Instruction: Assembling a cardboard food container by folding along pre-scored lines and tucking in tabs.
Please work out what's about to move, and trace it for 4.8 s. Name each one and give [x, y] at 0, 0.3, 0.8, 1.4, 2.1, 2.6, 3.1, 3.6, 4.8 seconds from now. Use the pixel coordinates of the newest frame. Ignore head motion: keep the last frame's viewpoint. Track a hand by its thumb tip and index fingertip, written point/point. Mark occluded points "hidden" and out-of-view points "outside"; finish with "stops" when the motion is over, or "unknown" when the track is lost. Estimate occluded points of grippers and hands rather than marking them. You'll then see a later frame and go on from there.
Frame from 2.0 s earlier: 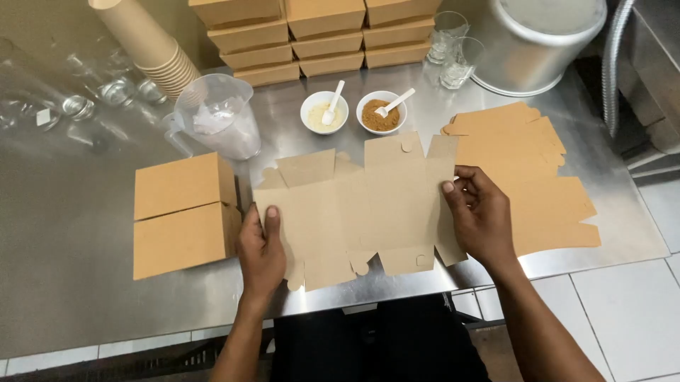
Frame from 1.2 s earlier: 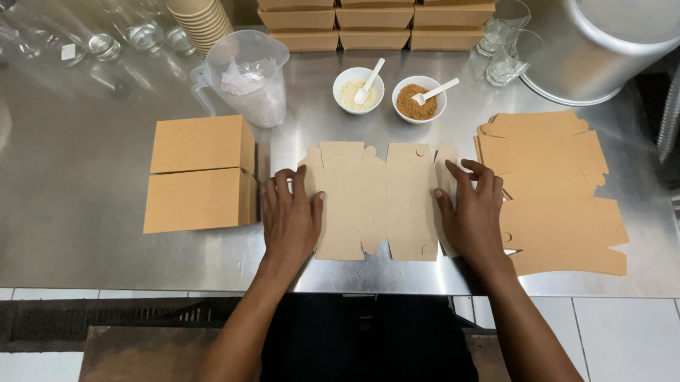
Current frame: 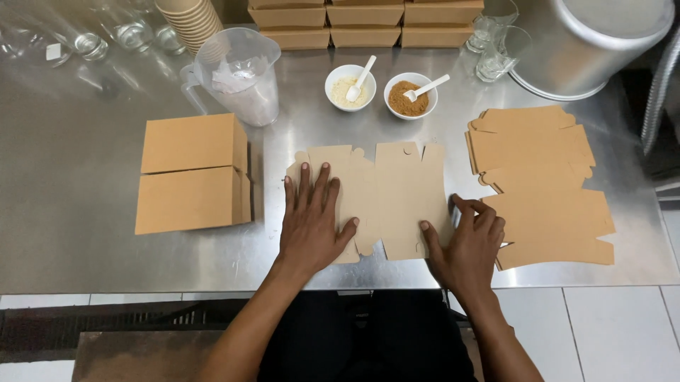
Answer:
left hand: [357, 220]/[338, 182] [402, 204]/[397, 163] [411, 197]/[404, 156] [408, 191]/[405, 155] [411, 197]/[409, 156] stops
right hand: [423, 226]/[457, 200] [424, 227]/[450, 204] [436, 232]/[452, 214] [428, 242]/[420, 209] [409, 259]/[416, 212] [404, 215]/[413, 174] [403, 201]/[410, 161] [411, 238]/[416, 192] [418, 270]/[431, 236]

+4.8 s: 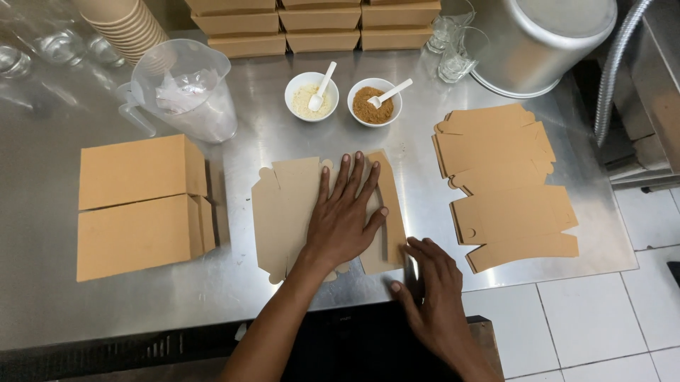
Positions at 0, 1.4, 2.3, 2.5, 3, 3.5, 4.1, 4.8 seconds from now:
die-cut cardboard box blank: [329, 216] [339, 217] [310, 218] stops
left hand: [385, 209]/[377, 164] [334, 234]/[326, 191] [296, 212]/[303, 216] [290, 208]/[304, 220] [311, 225]/[299, 185] [319, 219]/[308, 183] stops
right hand: [395, 283]/[405, 246] [405, 256]/[402, 256] [342, 274]/[340, 248] [337, 277]/[335, 249] [326, 290]/[321, 253] [345, 286]/[341, 236] [325, 227]/[327, 183] [334, 261]/[335, 211]

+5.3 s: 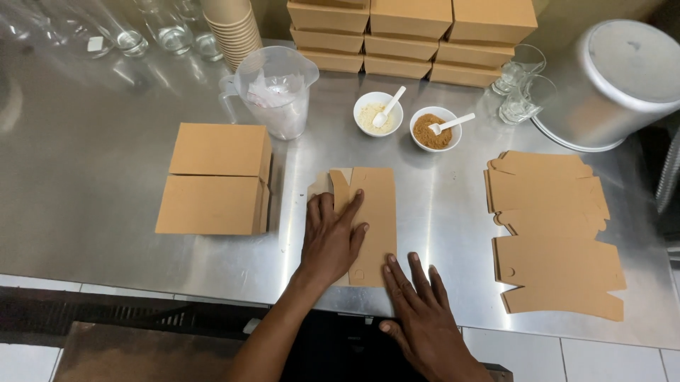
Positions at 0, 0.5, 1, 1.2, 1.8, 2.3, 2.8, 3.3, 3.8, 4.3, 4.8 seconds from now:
die-cut cardboard box blank: [355, 226] [359, 223] [389, 232] [390, 230] [395, 229] [407, 230] [411, 230] [414, 230] [412, 231] [414, 233] [402, 227]
left hand: [364, 225]/[360, 192] [410, 234]/[375, 178] [361, 250]/[341, 222] [320, 247]/[295, 234] [325, 249]/[314, 230] [381, 265]/[365, 231] [412, 281]/[407, 240] [423, 282]/[407, 223] [414, 284]/[400, 220] [410, 263]/[390, 215] [341, 233]/[339, 207]
right hand: [377, 321]/[384, 267] [438, 285]/[432, 241] [465, 261]/[481, 227] [455, 262]/[476, 228] [448, 262]/[467, 230] [444, 261]/[464, 230] [445, 263]/[463, 232] [448, 260]/[462, 232] [451, 261]/[463, 232] [454, 264]/[458, 236] [468, 266]/[478, 241]

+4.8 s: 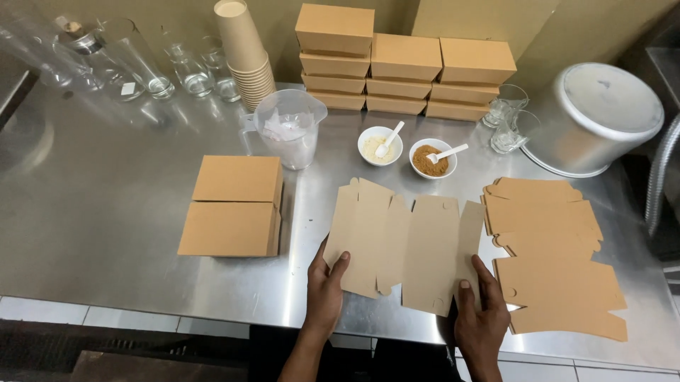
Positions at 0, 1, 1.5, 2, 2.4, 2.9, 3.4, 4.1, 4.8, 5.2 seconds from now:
die-cut cardboard box blank: [404, 247] [409, 249] [402, 247] [402, 244] [398, 242] [396, 239] [391, 235] [393, 233] [385, 233] [384, 234]
left hand: [346, 253]/[344, 230] [385, 269]/[367, 236] [388, 238]/[375, 197] [388, 238]/[369, 199] [339, 220]/[327, 180] [327, 220]/[322, 182] [352, 231]/[352, 205] [438, 243]/[439, 216] [431, 241]/[431, 217] [430, 239]/[430, 219]
right hand: [467, 283]/[476, 259] [463, 281]/[478, 256] [458, 278]/[475, 252] [460, 276]/[471, 251] [461, 278]/[471, 253] [462, 281]/[476, 255] [457, 273]/[461, 251] [493, 275]/[484, 279] [478, 271]/[485, 269] [474, 255]/[485, 224]

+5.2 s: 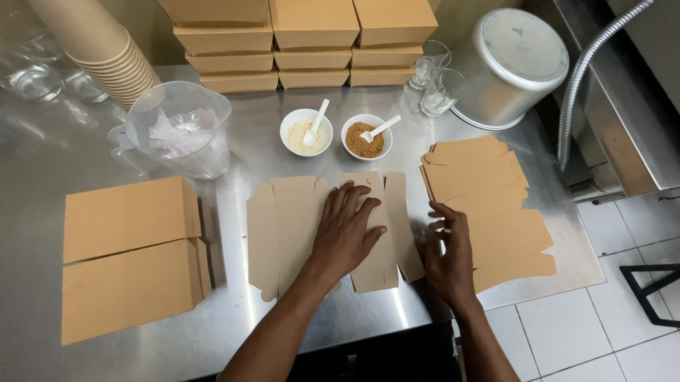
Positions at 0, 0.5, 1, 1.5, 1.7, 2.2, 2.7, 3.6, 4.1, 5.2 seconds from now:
left hand: [382, 228]/[377, 206] [379, 228]/[377, 207] [379, 227]/[377, 205] [379, 226]/[387, 211] [379, 225]/[386, 214] [379, 225]/[385, 212] [380, 225]/[386, 214] [346, 211]/[341, 173] [361, 203]/[355, 211] [374, 221]/[379, 194]
right hand: [427, 235]/[433, 203] [399, 197]/[401, 170] [395, 210]/[395, 193] [405, 198]/[396, 189] [395, 201]/[387, 194] [403, 199]/[401, 203] [394, 202]/[389, 202] [394, 206]/[393, 202] [399, 209]/[387, 203] [391, 208]/[387, 202]

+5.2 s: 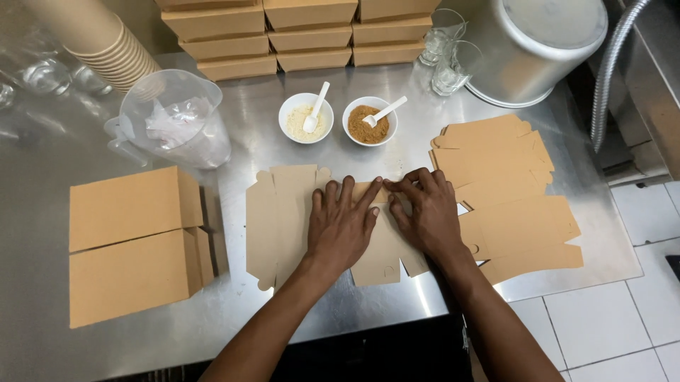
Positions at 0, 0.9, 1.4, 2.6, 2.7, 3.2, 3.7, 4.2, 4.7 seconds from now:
left hand: [374, 210]/[380, 181] [340, 213]/[338, 190] [333, 215]/[337, 192] [326, 215]/[320, 178] [327, 214]/[321, 179] [333, 204]/[335, 199] [343, 222]/[338, 192] [345, 220]/[337, 189] [325, 226]/[318, 196]

